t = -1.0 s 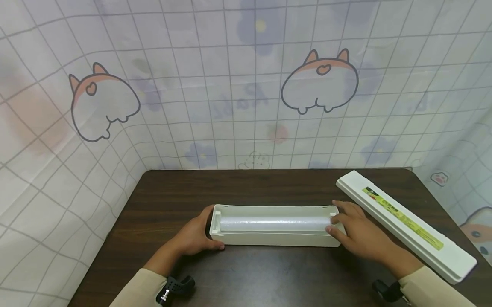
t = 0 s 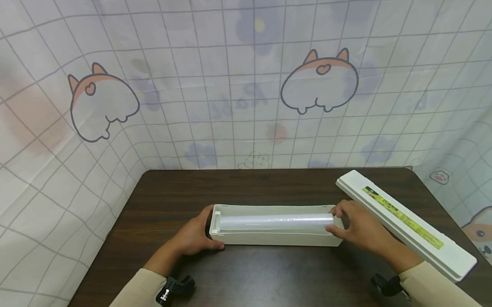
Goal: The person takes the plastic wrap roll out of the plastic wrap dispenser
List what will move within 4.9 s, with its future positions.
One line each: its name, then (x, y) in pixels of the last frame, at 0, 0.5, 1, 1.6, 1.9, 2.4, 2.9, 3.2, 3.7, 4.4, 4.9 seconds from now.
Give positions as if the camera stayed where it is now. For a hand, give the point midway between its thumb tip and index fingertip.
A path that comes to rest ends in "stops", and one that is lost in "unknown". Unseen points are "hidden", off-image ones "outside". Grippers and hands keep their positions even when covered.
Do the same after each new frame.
white plastic wrap roll: (278, 222) (279, 221) (279, 221) (279, 221) (279, 221) (279, 221) (279, 221) (279, 221) (282, 220) (288, 217) (295, 212)
right hand: (328, 221) (318, 215) (311, 218) (305, 217) (301, 216) (295, 217) (291, 218) (292, 218) (297, 218) (307, 218) (317, 215)

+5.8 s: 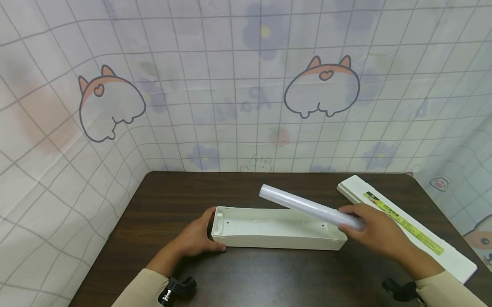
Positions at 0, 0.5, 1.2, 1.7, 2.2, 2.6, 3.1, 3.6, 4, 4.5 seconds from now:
white plastic wrap roll: (314, 209) (322, 206) (335, 206) (341, 205) (347, 206) (348, 208) (349, 209) (349, 211) stops
right hand: (335, 217) (345, 215) (356, 218) (361, 219) (366, 221) (365, 224) (365, 224) (364, 225) stops

